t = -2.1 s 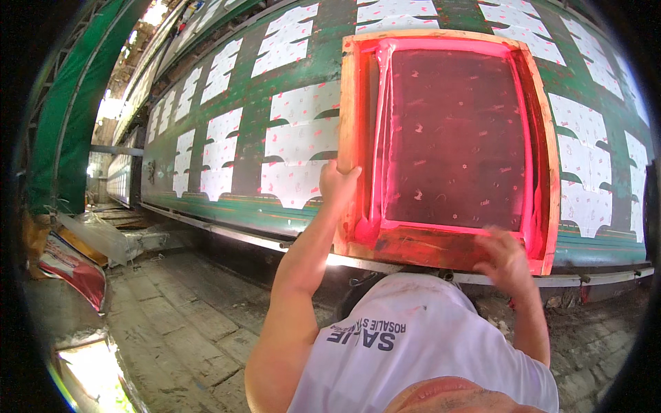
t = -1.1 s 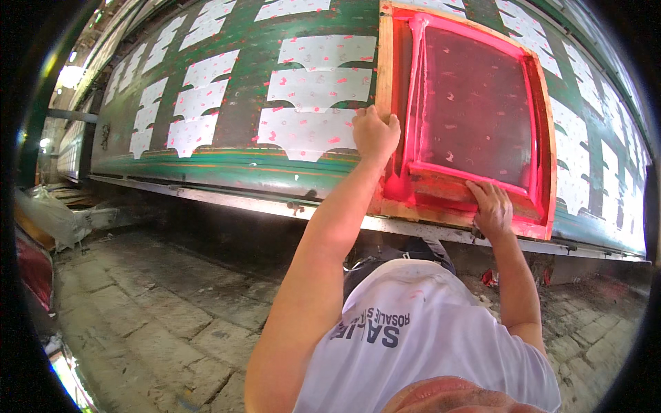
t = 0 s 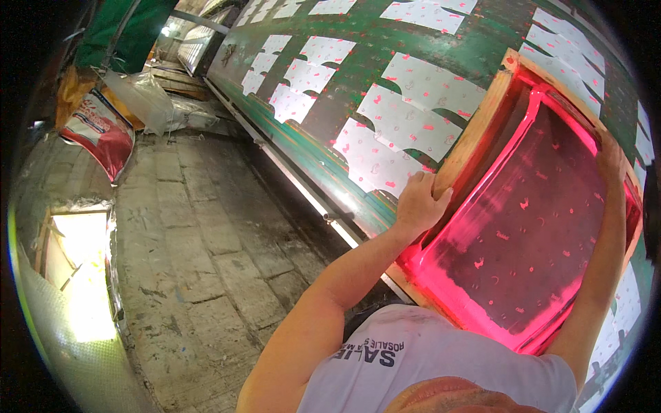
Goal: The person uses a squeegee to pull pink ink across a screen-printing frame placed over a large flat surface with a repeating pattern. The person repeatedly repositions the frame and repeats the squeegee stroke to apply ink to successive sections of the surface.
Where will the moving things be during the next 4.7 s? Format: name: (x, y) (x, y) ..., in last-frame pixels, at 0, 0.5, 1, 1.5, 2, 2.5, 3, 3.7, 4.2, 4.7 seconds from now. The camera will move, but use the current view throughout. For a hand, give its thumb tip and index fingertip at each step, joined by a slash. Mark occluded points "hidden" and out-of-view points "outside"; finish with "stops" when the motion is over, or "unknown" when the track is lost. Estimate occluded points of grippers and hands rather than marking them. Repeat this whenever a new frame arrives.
wooden screen-printing frame with pink ink: (532, 212) (528, 229) (532, 231) (537, 234) (539, 241) (535, 231) (550, 248) (595, 306) (596, 321) (596, 327)
ink-stained wooden squeegee: (601, 145) (582, 187) (511, 289) (472, 316) (471, 309) (466, 315) (479, 329) (529, 382) (533, 393) (535, 395)
left hand: (448, 191)/(433, 184) (447, 186)/(431, 177) (454, 181)/(438, 167) (451, 176)/(437, 161) (446, 172)/(425, 163) (442, 183)/(426, 171) (447, 186)/(436, 179) (535, 281)/(526, 274) (551, 302)/(545, 296) (556, 310)/(556, 290)
right hand: (607, 146)/(599, 124) (581, 190)/(578, 176) (507, 292)/(508, 277) (450, 318)/(469, 306) (531, 348)/(545, 343) (555, 339)/(574, 331) (569, 355)/(582, 345) (583, 388)/(596, 381) (583, 393)/(595, 388) outside/(541, 405)

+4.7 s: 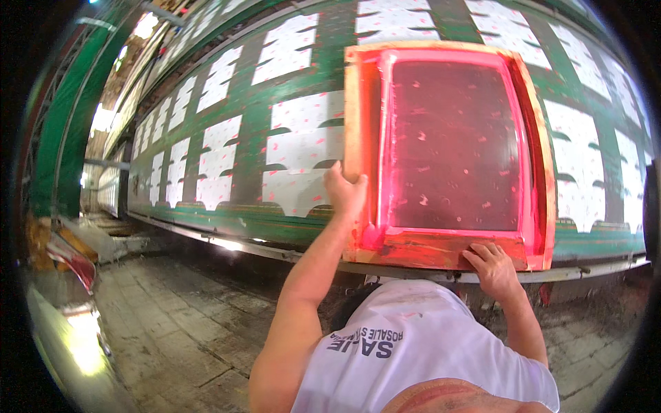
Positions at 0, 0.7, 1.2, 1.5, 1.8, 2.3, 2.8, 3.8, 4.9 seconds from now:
wooden screen-printing frame with pink ink: (450, 152) (437, 158) (437, 158) (447, 154) (444, 155) (440, 149) (444, 155) (454, 152) (454, 154)
ink-stained wooden squeegee: (452, 252) (461, 240) (458, 220) (461, 161) (457, 97) (452, 59) (460, 102) (453, 246) (450, 253)
left hand: (365, 176)/(345, 165) (255, 397)/outside (379, 190)/(377, 175) (351, 153)/(348, 158) (347, 158)/(345, 165) (346, 162)/(343, 167) (355, 157)/(344, 147) (358, 147)/(342, 152) (353, 161)/(337, 161)
right hand: (477, 269)/(469, 252) (479, 248)/(469, 238) (466, 227)/(457, 213) (462, 166)/(454, 154) (458, 100)/(448, 91) (457, 59)/(446, 53) (461, 102)/(454, 98) (438, 269)/(446, 240) (544, 203)/(551, 184)

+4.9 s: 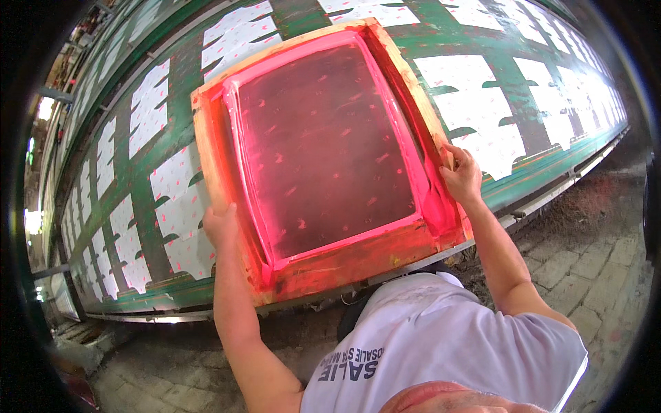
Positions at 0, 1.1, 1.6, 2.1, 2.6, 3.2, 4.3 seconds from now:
wooden screen-printing frame with pink ink: (325, 157) (455, 112) (473, 116) (465, 124) (474, 128) (472, 125) (462, 108)
ink-stained wooden squeegee: (354, 260) (488, 205) (500, 203) (508, 200) (506, 194) (482, 150) (435, 33)
left hand: (231, 204)/(219, 209) (366, 150)/(352, 153) (386, 148)/(370, 152) (388, 142)/(367, 151) (399, 120)/(372, 130) (395, 122)/(374, 129) (390, 142)/(375, 147)
right hand: (444, 168)/(446, 146) (528, 136)/(529, 122) (535, 139)/(536, 122) (522, 208)/(514, 197) (514, 199)/(501, 188) (488, 154)/(477, 144) (442, 35)/(433, 31)

